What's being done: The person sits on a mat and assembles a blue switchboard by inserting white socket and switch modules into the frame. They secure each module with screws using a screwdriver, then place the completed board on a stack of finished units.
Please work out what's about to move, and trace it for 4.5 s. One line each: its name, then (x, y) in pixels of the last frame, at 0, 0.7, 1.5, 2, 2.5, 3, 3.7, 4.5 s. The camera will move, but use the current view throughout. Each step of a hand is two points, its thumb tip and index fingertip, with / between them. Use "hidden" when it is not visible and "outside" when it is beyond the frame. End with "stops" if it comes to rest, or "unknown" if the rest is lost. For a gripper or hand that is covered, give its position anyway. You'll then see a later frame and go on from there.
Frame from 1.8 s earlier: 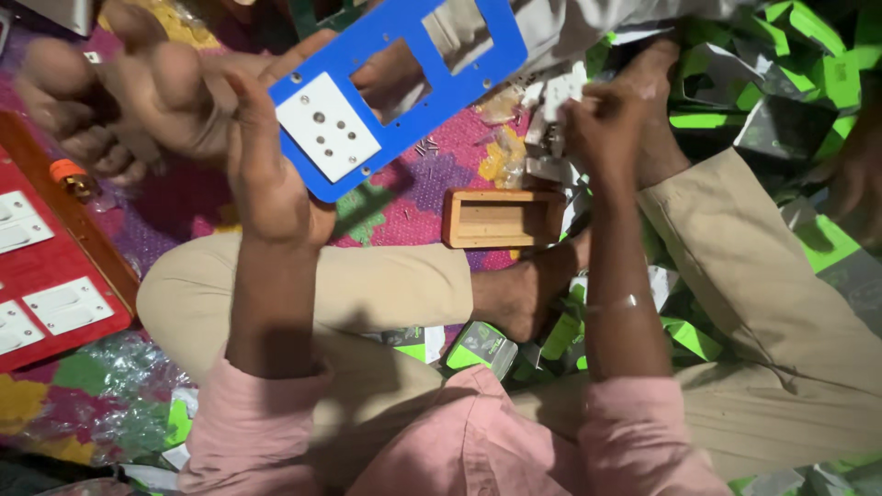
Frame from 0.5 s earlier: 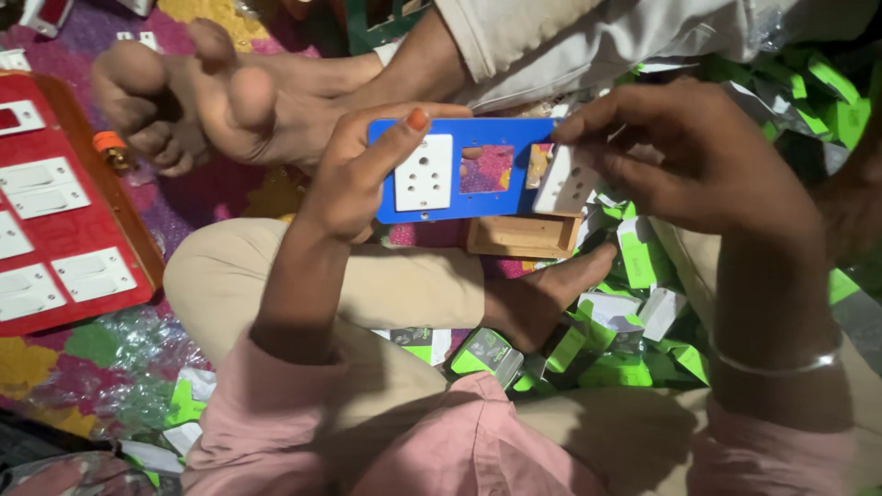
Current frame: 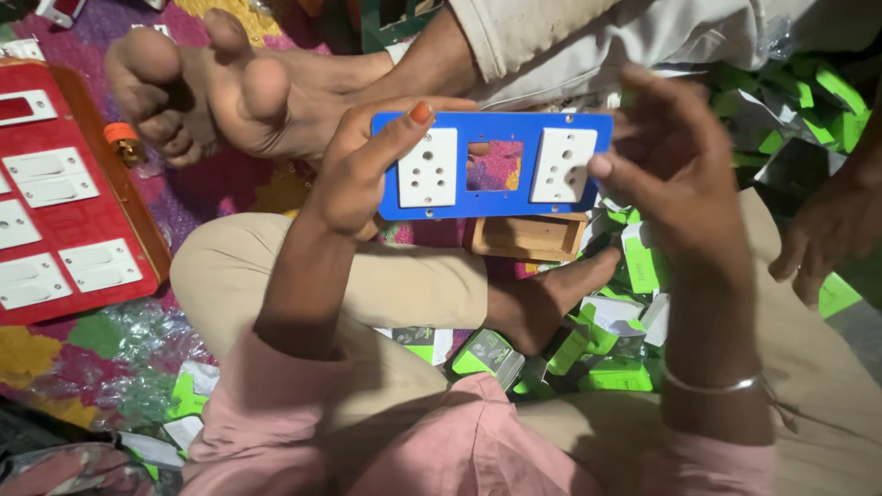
blue switchboard faceplate: (492, 165) (453, 142) (422, 166) (282, 109) (297, 107) (322, 105) (318, 110) (370, 135)
white five-pin socket module: (564, 165) (531, 158) (506, 174) (394, 101) (404, 102) (429, 107) (422, 113) (462, 138)
left hand: (423, 112)/(473, 115) (509, 210)/(495, 106) (492, 186)/(485, 134) (381, 118)/(370, 96) (392, 109)/(376, 68) (411, 115)/(393, 56) (410, 119)/(391, 54) (452, 146)/(448, 97)
right hand: (594, 169)/(619, 89) (553, 163)/(561, 129) (523, 184)/(532, 147) (560, 128)/(557, 127) (462, 152)/(465, 149) (478, 144)/(490, 137) (452, 153)/(467, 135) (530, 160)/(531, 140)

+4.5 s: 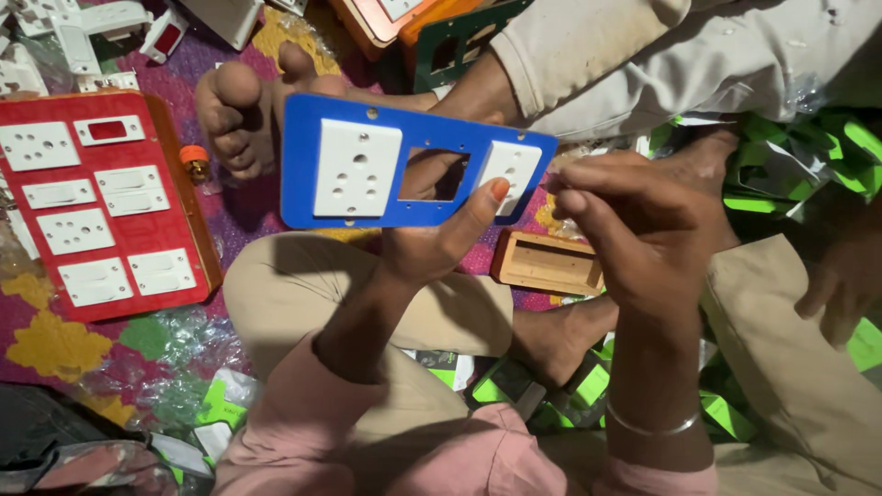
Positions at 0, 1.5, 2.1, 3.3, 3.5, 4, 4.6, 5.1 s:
blue switchboard faceplate: (425, 169) (424, 148) (368, 142) (427, 153) (432, 157) (431, 159) (417, 169) (435, 159)
white five-pin socket module: (509, 176) (500, 162) (455, 149) (505, 156) (508, 155) (507, 151) (499, 164) (505, 167)
left hand: (499, 183)/(498, 139) (495, 162)/(491, 137) (449, 151)/(427, 101) (495, 165)/(489, 124) (498, 166)/(493, 131) (499, 166)/(495, 137) (486, 172)/(488, 152) (501, 176)/(502, 136)
right hand: (572, 200)/(575, 182) (569, 158)/(564, 149) (498, 177)/(516, 179) (511, 214)/(512, 198) (506, 205)/(510, 190) (508, 205)/(514, 189) (505, 208)/(553, 152) (500, 202)/(512, 165)

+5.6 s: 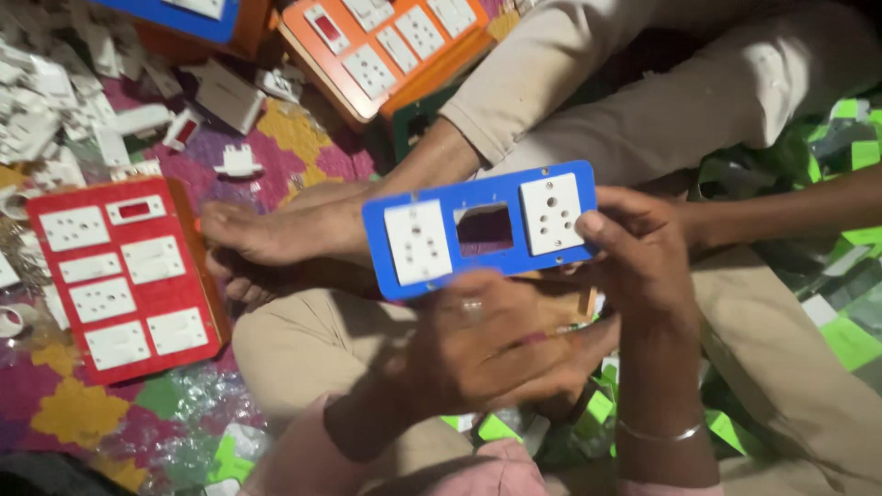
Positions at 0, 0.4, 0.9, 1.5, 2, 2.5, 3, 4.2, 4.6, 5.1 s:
blue switchboard faceplate: (482, 229) (503, 239) (504, 217) (347, 154) (336, 174) (368, 179) (381, 174) (420, 191) (418, 190) (422, 197)
white five-pin socket module: (553, 214) (545, 228) (525, 194) hidden hidden hidden hidden (437, 137) stops
left hand: (573, 369)/(570, 337) (517, 296)/(564, 251) (500, 265)/(529, 211) (352, 150)/(313, 96) (330, 154)/(324, 120) (378, 185)/(363, 142) (377, 184)/(361, 129) (394, 238)/(405, 134) (382, 232)/(392, 134) (386, 228)/(415, 148)
right hand: (589, 225)/(572, 203) (583, 232)/(570, 215) (618, 184)/(581, 175) (473, 259)/(473, 253) (430, 263)/(432, 253) (392, 257)/(387, 241) (389, 255)/(394, 226) (475, 147)/(480, 133) (475, 159)/(468, 128) (467, 151)/(472, 135)

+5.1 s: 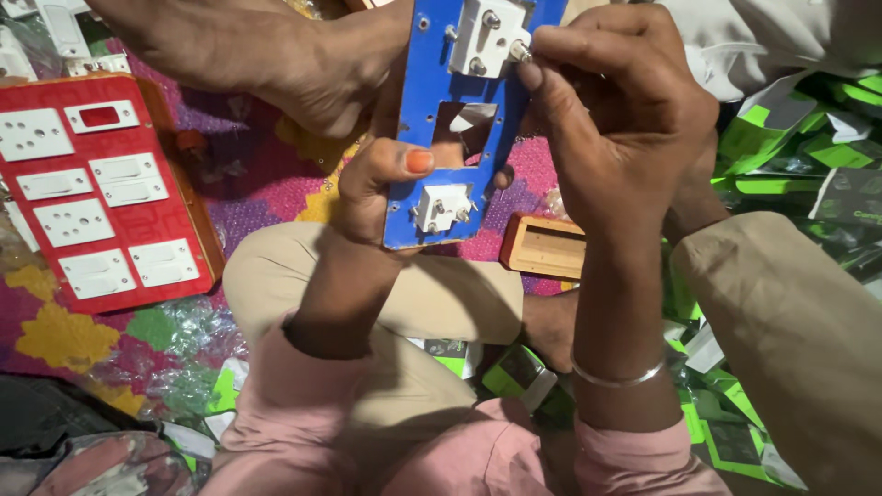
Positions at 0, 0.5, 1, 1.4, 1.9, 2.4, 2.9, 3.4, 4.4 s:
blue switchboard faceplate: (462, 121) (463, 125) (463, 120) (462, 118) (466, 117) (467, 120) (410, 98) (371, 86) (475, 101)
white five-pin socket module: (487, 37) (488, 37) (486, 33) (486, 31) (488, 34) (492, 38) hidden hidden (509, 30)
left hand: (415, 159)/(456, 53) (415, 161)/(437, 34) (411, 160)/(440, 45) (413, 154)/(436, 27) (417, 157)/(444, 34) (421, 160)/(461, 41) (360, 132)/(377, 145) (325, 112)/(353, 152) (460, 166)/(459, 53)
right hand: (532, 60)/(545, 36) (525, 66)/(545, 50) (514, 84)/(539, 58) (512, 92)/(544, 44) (512, 93)/(557, 38) (511, 102)/(553, 47) (538, 108)/(541, 97) (406, 181)/(406, 161) (521, 65)/(539, 43)

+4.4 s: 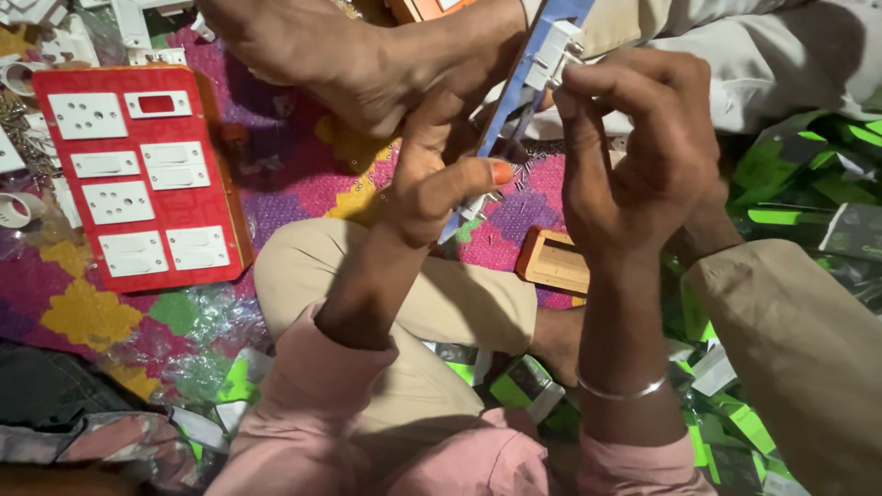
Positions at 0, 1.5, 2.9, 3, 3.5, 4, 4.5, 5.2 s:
blue switchboard faceplate: (515, 117) (530, 97) (536, 99) (537, 99) (520, 114) (543, 97) (483, 61) (476, 78)
white five-pin socket module: (554, 55) (567, 43) (571, 54) (570, 53) (553, 53) (560, 62) outside (506, 10)
left hand: (495, 176)/(505, 72) (520, 170)/(518, 74) (517, 172)/(528, 65) (521, 172)/(529, 62) (531, 157)/(523, 57) (546, 159)/(556, 81) (493, 109)/(484, 17) (470, 104)/(450, 31)
right hand: (566, 87)/(586, 69) (561, 75)/(571, 57) (572, 89)/(593, 55) (572, 83)/(592, 52) (584, 79)/(600, 54) (582, 125)/(557, 110) (503, 183)/(490, 177) (481, 173)/(483, 186)

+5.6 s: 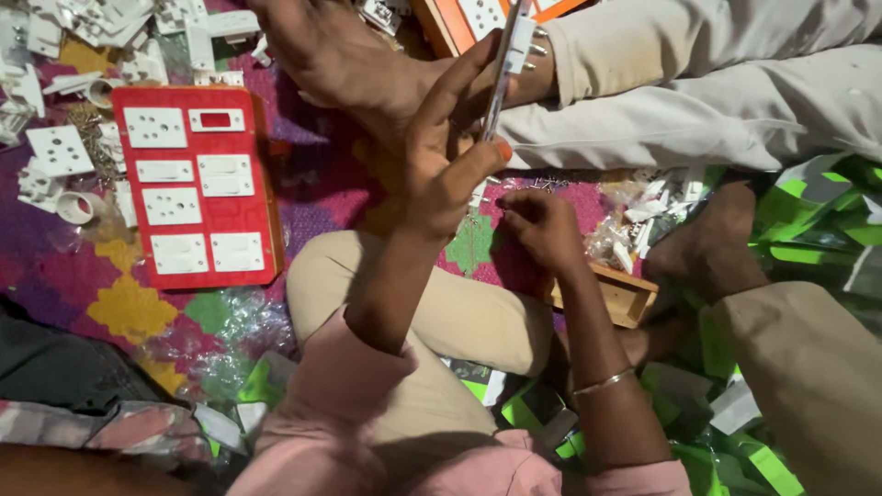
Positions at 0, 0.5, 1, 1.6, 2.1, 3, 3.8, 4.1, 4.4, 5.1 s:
blue switchboard faceplate: (499, 96) (515, 92) (522, 100) (536, 97) (543, 95) (553, 108) (547, 126) stops
white five-pin socket module: (521, 44) (541, 49) (547, 59) (561, 62) (565, 67) (572, 71) (569, 98) (569, 98) (566, 107) (568, 108)
left hand: (495, 148)/(480, 56) (510, 156)/(507, 52) (516, 160)/(519, 58) (521, 168)/(528, 71) (527, 174)/(535, 77) (538, 181)/(556, 90) (535, 189)/(555, 99) (529, 186)/(548, 102) stops
right hand: (497, 207)/(495, 192) (489, 210)/(502, 201) (587, 139)/(605, 133) (572, 94)/(584, 70) (566, 95)/(578, 68) (588, 99)/(616, 81) (593, 96)/(599, 38) (591, 106)/(606, 44) (590, 107)/(605, 49) (596, 123)/(613, 55)

